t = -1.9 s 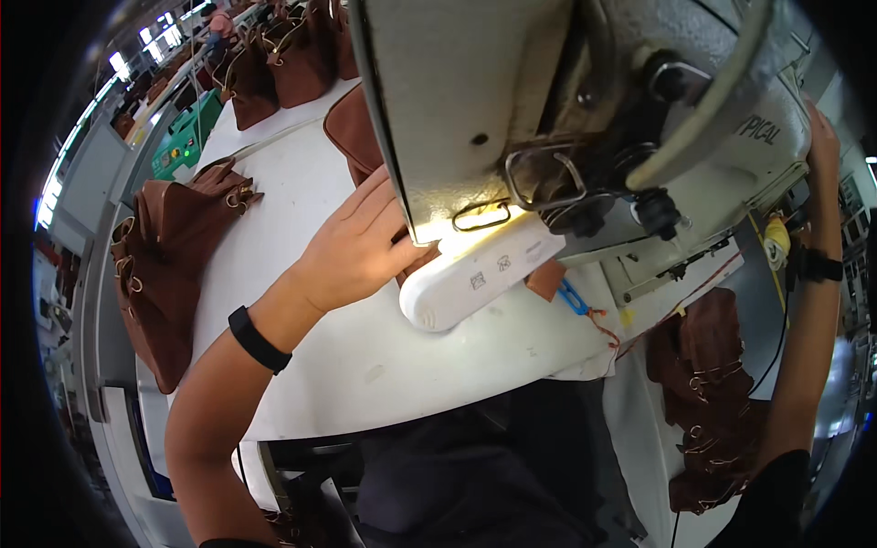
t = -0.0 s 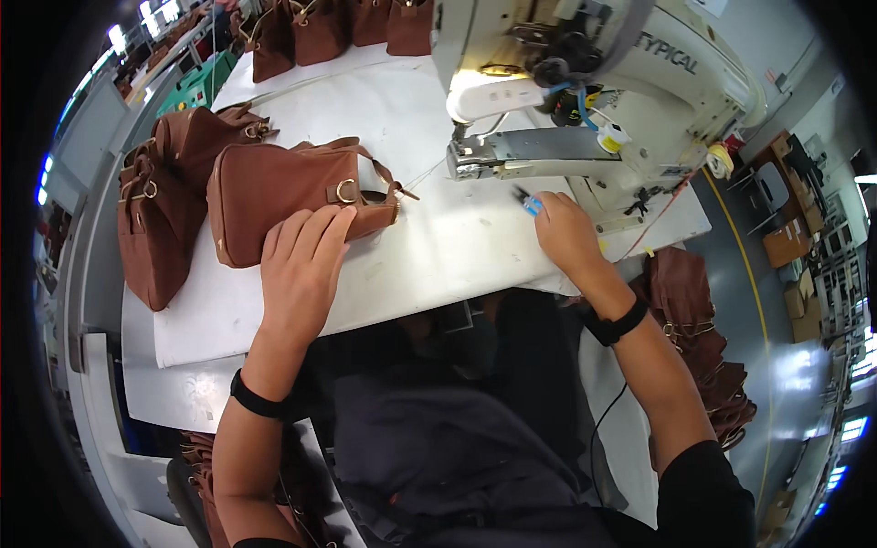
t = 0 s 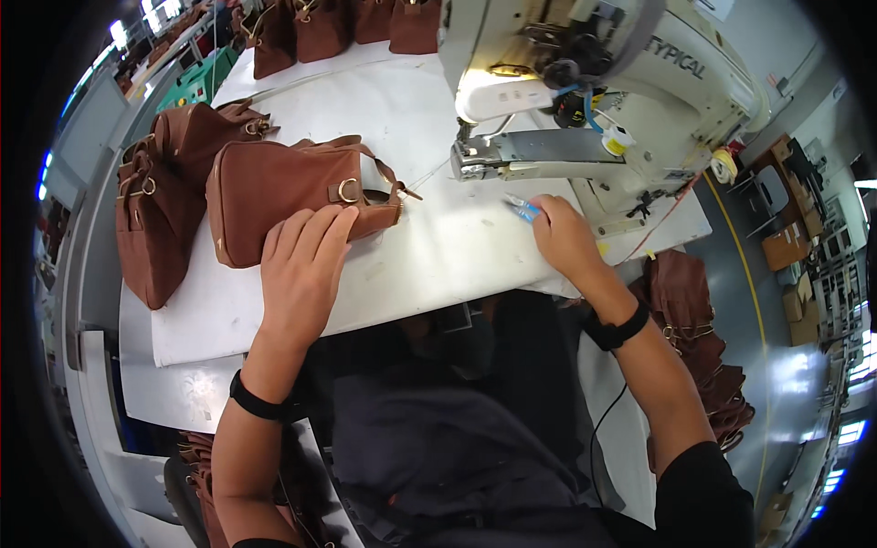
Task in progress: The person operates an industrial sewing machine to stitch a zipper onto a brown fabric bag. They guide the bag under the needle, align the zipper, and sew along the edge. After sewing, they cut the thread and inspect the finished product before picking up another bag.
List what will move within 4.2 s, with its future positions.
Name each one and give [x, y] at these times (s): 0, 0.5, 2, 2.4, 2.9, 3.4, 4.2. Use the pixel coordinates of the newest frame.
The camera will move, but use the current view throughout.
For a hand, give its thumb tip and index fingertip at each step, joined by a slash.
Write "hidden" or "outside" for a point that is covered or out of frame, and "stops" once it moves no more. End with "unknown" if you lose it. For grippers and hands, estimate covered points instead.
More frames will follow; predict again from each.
brown zippered handbag: [290, 196] [295, 197] [320, 350] [431, 392] [492, 388] [485, 399] [485, 406]
blue thread snips: [525, 210] [418, 213] [532, 200] stops
left hand: [345, 247]/[353, 209] [344, 251]/[351, 213] [217, 344]/[175, 266] [399, 371]/[388, 315] [488, 386]/[454, 396] [449, 388]/[461, 394] [448, 394]/[460, 406]
right hand: [538, 215]/[533, 209] [426, 218]/[436, 249] [477, 349]/[487, 275] [457, 336]/[469, 352] [510, 368]/[521, 361] [493, 365]/[502, 366] [490, 377]/[496, 374]

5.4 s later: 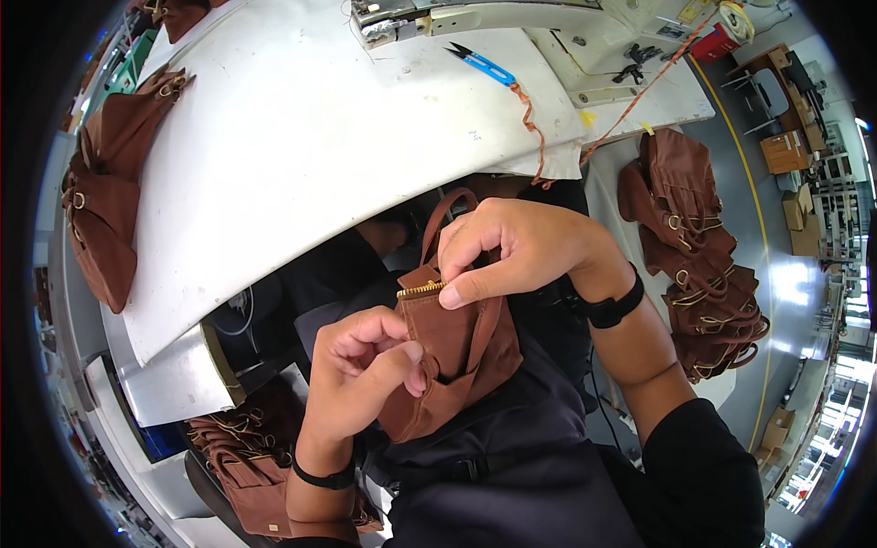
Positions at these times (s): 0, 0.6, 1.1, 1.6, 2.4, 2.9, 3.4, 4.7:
brown zippered handbag: [452, 342] [455, 344] [461, 348] [462, 347] [459, 348] [448, 346] [279, 429] [249, 209]
left hand: [411, 347]/[416, 348] [408, 342]/[414, 350] [411, 353]/[420, 353] [421, 350]/[426, 353] [420, 353]/[430, 351] [454, 359]/[433, 365] unknown
right hand: [452, 308]/[460, 302] [450, 311]/[455, 303] [453, 315]/[459, 310] [458, 313]/[462, 306] [460, 313]/[466, 306] [475, 321]/[480, 312] [515, 377]/[448, 253] [358, 309]/[328, 304]

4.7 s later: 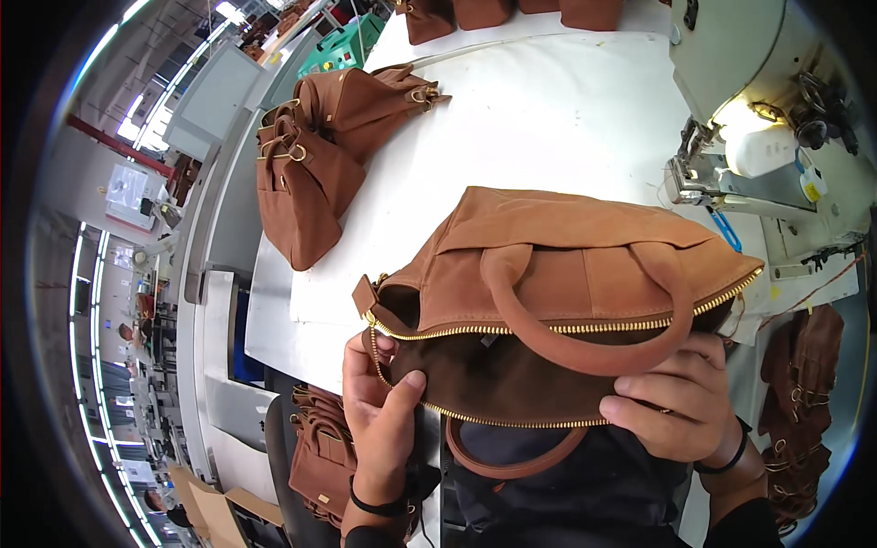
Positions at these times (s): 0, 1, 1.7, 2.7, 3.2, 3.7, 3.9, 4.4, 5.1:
brown zippered handbag: [555, 301] [555, 311] [562, 276] [673, 361] [673, 341] [694, 352] [683, 341] [568, 330] [397, 170]
left hand: [420, 376]/[386, 336] [402, 221]/[403, 256] [400, 186]/[394, 223] [408, 237]/[420, 194] [398, 228]/[407, 186] [398, 224]/[388, 164] [396, 226]/[384, 168] [438, 364]/[450, 249] [370, 177]/[379, 187]
right hand: [614, 415]/[606, 409] [665, 350]/[660, 336] [698, 309]/[710, 286] [692, 282]/[679, 313] [691, 278]/[675, 308] [683, 248]/[684, 314] [687, 250]/[685, 310] [680, 343]/[687, 343] [667, 295]/[667, 258]

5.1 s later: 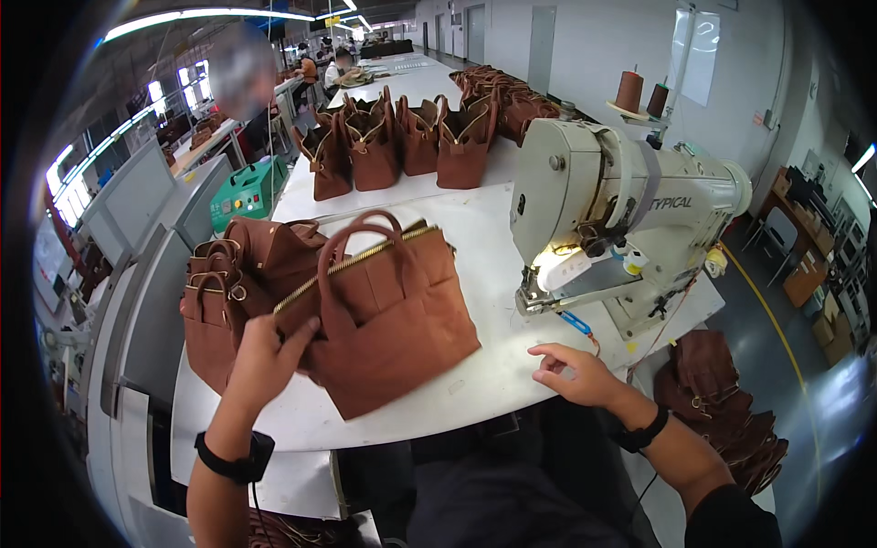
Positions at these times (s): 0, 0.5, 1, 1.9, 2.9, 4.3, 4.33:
brown zippered handbag: [384, 318] [423, 163] [435, 153] [412, 140] [402, 164] stops
brown zippered handbag: [326, 162] [326, 162] [326, 162] [326, 162] [347, 194] [394, 353] [394, 353]
left hand: [316, 322]/[319, 330] [403, 172]/[403, 174] [417, 158]/[409, 161] [443, 163]/[401, 143] [311, 142]/[305, 146] [402, 438]/[411, 428] [403, 437]/[411, 427]
right hand: [538, 379]/[532, 355] [546, 383]/[546, 385] [545, 391]/[544, 391] [549, 389]/[550, 391] [539, 378]/[547, 381] [535, 361]/[537, 369] [535, 360]/[538, 368]

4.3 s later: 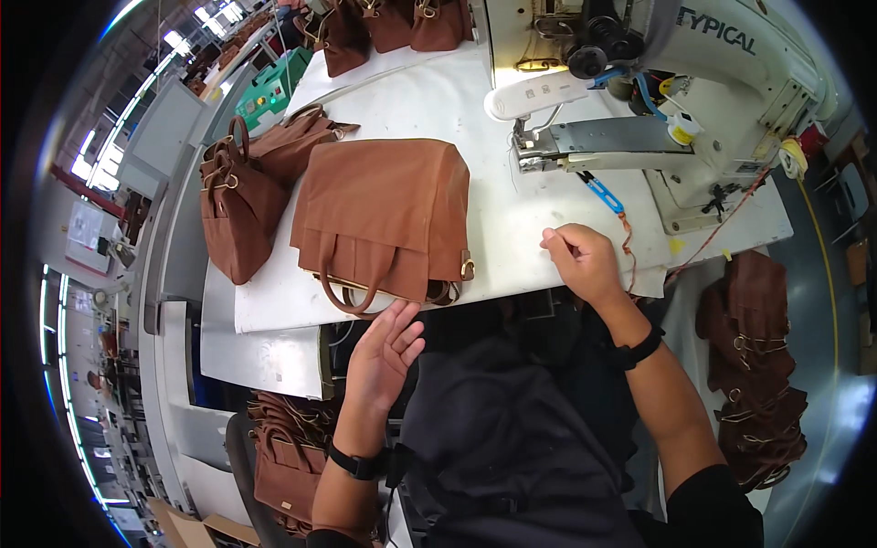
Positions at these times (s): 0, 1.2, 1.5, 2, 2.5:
brown zippered handbag: [382, 219] [401, 190] [406, 191] [409, 196] [422, 191]
left hand: [384, 313]/[401, 302] [399, 209]/[401, 199] [403, 208]/[407, 195] [401, 222]/[409, 210] [384, 185]/[407, 195]

